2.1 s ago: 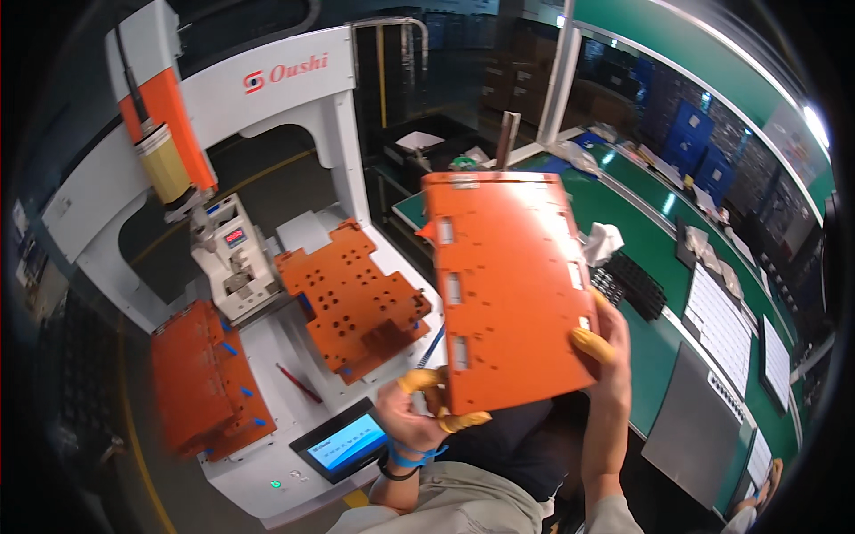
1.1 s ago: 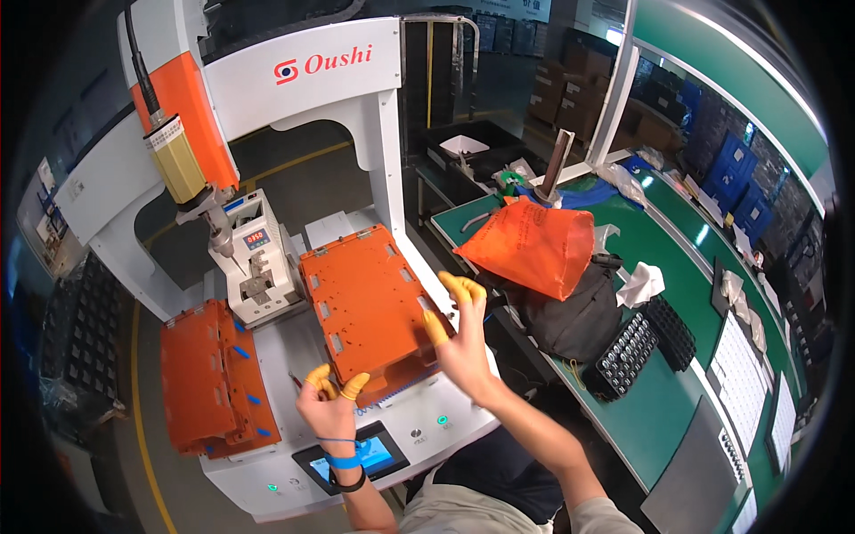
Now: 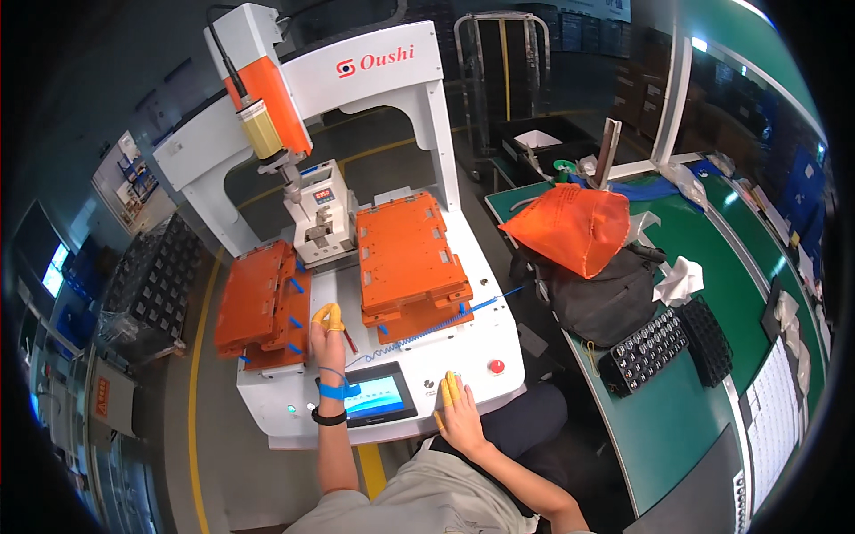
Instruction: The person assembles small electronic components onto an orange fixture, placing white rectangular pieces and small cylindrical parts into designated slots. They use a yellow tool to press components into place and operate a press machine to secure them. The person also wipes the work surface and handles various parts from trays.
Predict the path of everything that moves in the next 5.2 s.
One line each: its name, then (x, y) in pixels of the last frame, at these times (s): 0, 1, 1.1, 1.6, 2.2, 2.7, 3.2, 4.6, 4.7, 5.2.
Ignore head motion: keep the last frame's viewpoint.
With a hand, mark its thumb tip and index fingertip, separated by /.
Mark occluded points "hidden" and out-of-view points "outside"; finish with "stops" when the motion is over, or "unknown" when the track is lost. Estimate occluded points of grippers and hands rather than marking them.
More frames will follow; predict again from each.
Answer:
orange hinged fixture: (255, 294) (258, 291) (260, 290) (256, 289) (253, 290) (270, 315) (487, 362) (660, 453) stops
left hand: (334, 310)/(333, 306) (242, 319)/(258, 343) (240, 317)/(257, 343) (227, 316)/(242, 346) (215, 304)/(228, 301) (233, 355)/(241, 327) (353, 362)/(393, 353) (600, 463)/(611, 456) (605, 453)/(613, 442) (595, 465)/(604, 440)
right hand: (439, 414)/(447, 382) (435, 414)/(446, 382) (440, 412)/(451, 382) (451, 411)/(462, 384) (459, 403)/(467, 380) (493, 417)/(505, 397) (552, 461)/(557, 450) (667, 486)/(664, 470) (669, 482)/(665, 467) (660, 491)/(678, 484)

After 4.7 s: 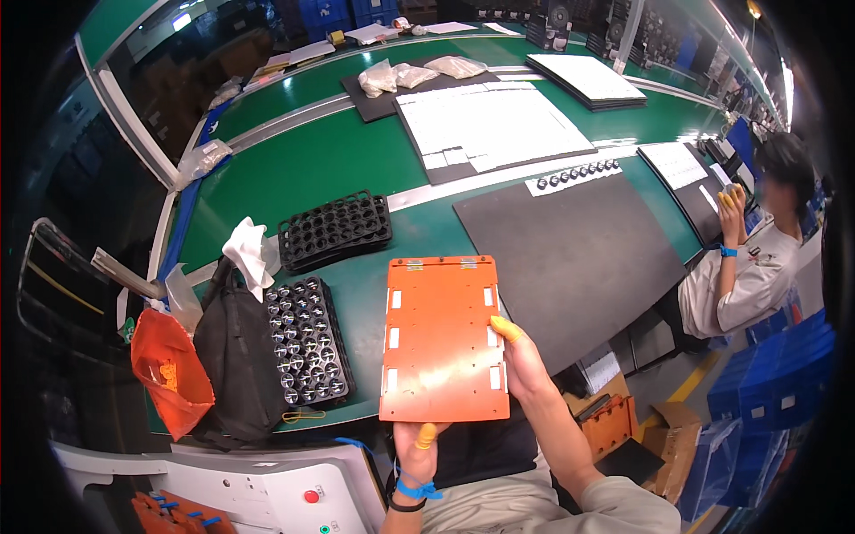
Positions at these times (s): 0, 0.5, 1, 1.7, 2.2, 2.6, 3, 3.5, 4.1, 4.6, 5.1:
orange hinged fixture: (444, 338) (441, 341) (432, 315) (428, 307) (428, 307) (428, 307) (426, 306) (423, 314) (425, 299) (428, 307) (428, 307)
white square board with round lens: hidden hidden hidden hidden hidden hidden hidden (448, 266) (448, 266) (449, 263) (525, 190)
white square board with round lens: hidden hidden hidden hidden hidden hidden hidden (461, 301) (461, 301) (459, 304) (525, 237)
left hand: (422, 424)/(417, 390) (439, 428)/(411, 403) (425, 396)/(392, 376) (423, 389)/(386, 370) (424, 389)/(387, 372) (426, 391)/(389, 374) stops
right hand: (496, 317)/(473, 316) (502, 343)/(503, 304) (497, 337)/(503, 295) (535, 187)/(529, 178) (538, 190)/(528, 182) (458, 308)/(446, 284) (456, 370)/(430, 340) (444, 237)/(437, 199) (436, 170)/(431, 174) (458, 259)/(476, 264) (518, 197)/(533, 198)

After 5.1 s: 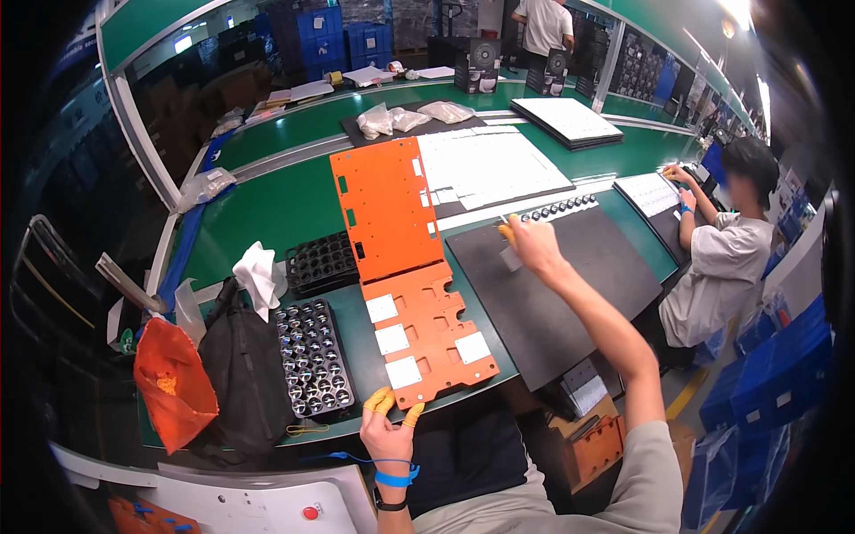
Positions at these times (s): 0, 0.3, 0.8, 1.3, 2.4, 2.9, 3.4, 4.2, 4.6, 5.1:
white square board with round lens: (509, 223) (524, 265) (542, 273) (513, 233) (502, 217) stops
white square board with round lens: (510, 258) (493, 268) (493, 268) (493, 268) (493, 268) (493, 268) (493, 268) (493, 268) (476, 265) (485, 234)
right hand: (503, 231)/(516, 231) (517, 273)/(532, 268) (538, 280)/(549, 272) (525, 238)/(518, 224) (553, 340)/(549, 296) (541, 331)/(546, 295) (531, 259)/(527, 236) (518, 226)/(504, 218) (494, 269)/(511, 261) (509, 247)/(502, 236)

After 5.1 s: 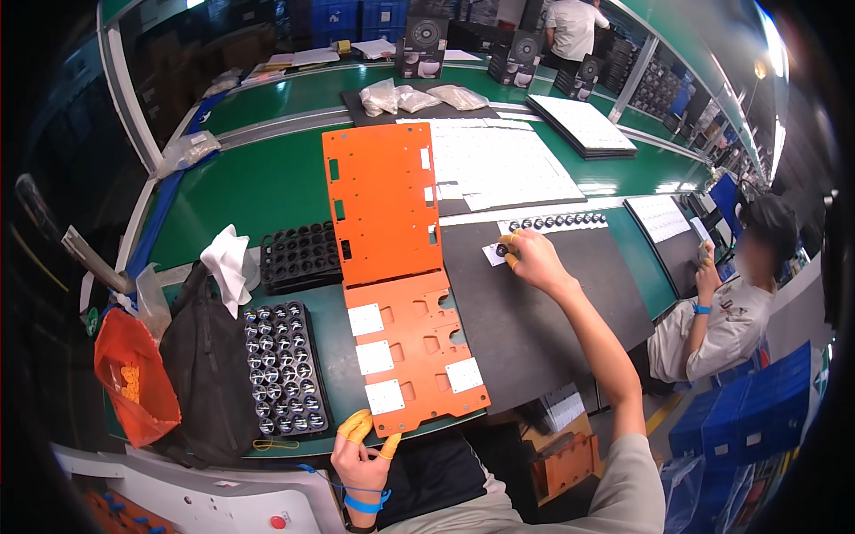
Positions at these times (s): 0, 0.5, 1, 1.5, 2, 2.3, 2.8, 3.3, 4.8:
white square board with round lens: (497, 252) (497, 231) stops
white square board with round lens: (464, 375) (464, 375) (464, 375) (464, 375) (464, 375) (464, 375) (464, 375) (464, 375) (485, 229)
white square board with round lens: (385, 396) (385, 396) (385, 396) (385, 396) (385, 396) (385, 396) (385, 396) (384, 395) (429, 370)
left hand: (399, 436)/(372, 418) (397, 436)/(371, 420) (400, 437)/(371, 421) (401, 437)/(372, 421) (402, 438)/(373, 421) (402, 437)/(373, 420) (398, 433)/(370, 417) (379, 404)/(369, 408) (416, 375)/(408, 380)
right hand: (512, 258)/(506, 245) (501, 237)/(506, 227) (499, 233)/(507, 224) (507, 240)/(495, 217) (514, 238)/(497, 219) (513, 237)/(498, 222) (473, 307)/(492, 307) (468, 365)/(486, 371) (487, 233)/(492, 221)

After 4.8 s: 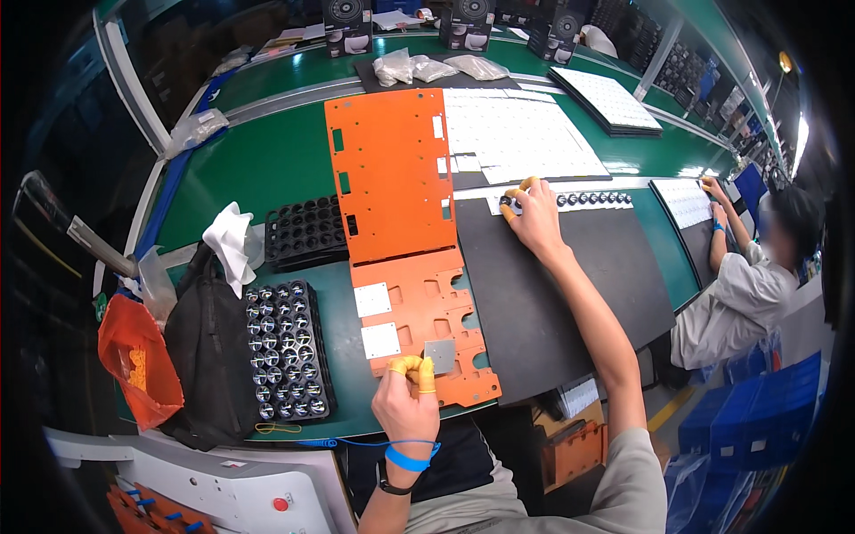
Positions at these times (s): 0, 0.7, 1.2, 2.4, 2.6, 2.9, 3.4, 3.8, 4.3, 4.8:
white square board with round lens: (438, 356) (426, 366) (458, 285) (488, 206) stops
white square board with round lens: (381, 340) (381, 340) (381, 340) (384, 335) (385, 335) (385, 335) (381, 334) (372, 336) (428, 341) (475, 206)
left hand: (425, 360)/(416, 365) (415, 361)/(434, 357) (426, 342)/(419, 344) (380, 323)/(357, 307) (375, 322)/(359, 313) (365, 306)/(356, 312) (367, 314)/(350, 312) (358, 340)/(341, 317) (415, 349)/(426, 326) (377, 323)/(361, 303)
right hand: (506, 208)/(512, 196) (443, 368)/(445, 333) (474, 288)/(478, 268) (490, 210)/(496, 195) (488, 202)/(496, 175) (488, 208)/(492, 183) (486, 211)/(488, 190) (485, 212)/(483, 195) (441, 352)/(438, 320) (481, 210)/(483, 193)

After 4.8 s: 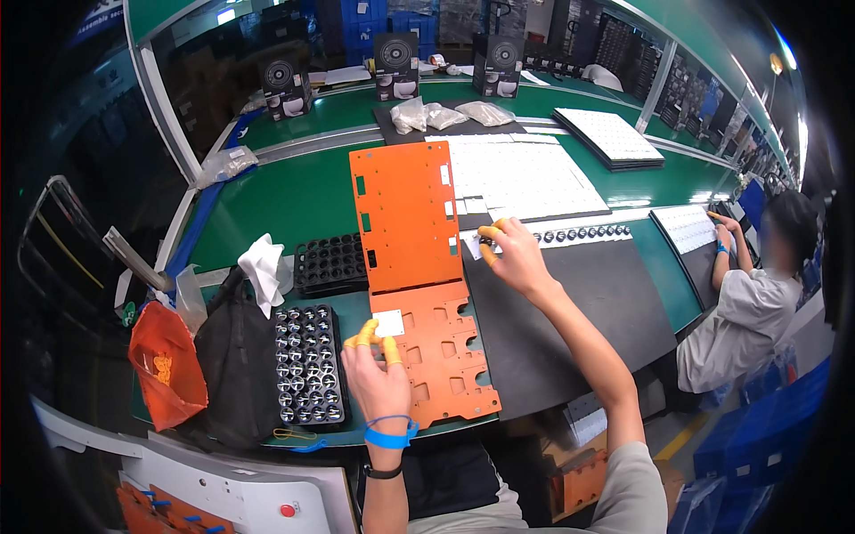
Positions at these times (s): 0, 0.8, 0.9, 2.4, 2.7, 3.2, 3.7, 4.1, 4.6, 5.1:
white square board with round lens: (389, 323) (388, 324) (388, 323) (424, 325) (559, 363) (634, 267) (639, 249) (638, 243) (625, 219) (625, 219)
left hand: (391, 343)/(378, 326) (384, 337)/(362, 317) (384, 334)/(362, 315) (396, 332)/(398, 334) (504, 364)/(521, 359) (546, 403)/(540, 358) (531, 404)/(531, 359) (531, 397)/(530, 360) (537, 393)/(533, 359) (522, 391)/(520, 368)
right hand: (485, 247)/(487, 232) (475, 246)/(480, 235) (474, 245)/(478, 233) (529, 368)/(529, 346) (523, 377)/(528, 352) (620, 270)/(625, 263) (629, 253)/(634, 247) (630, 247)/(636, 239) (503, 213)/(505, 193) (422, 210)/(438, 193)

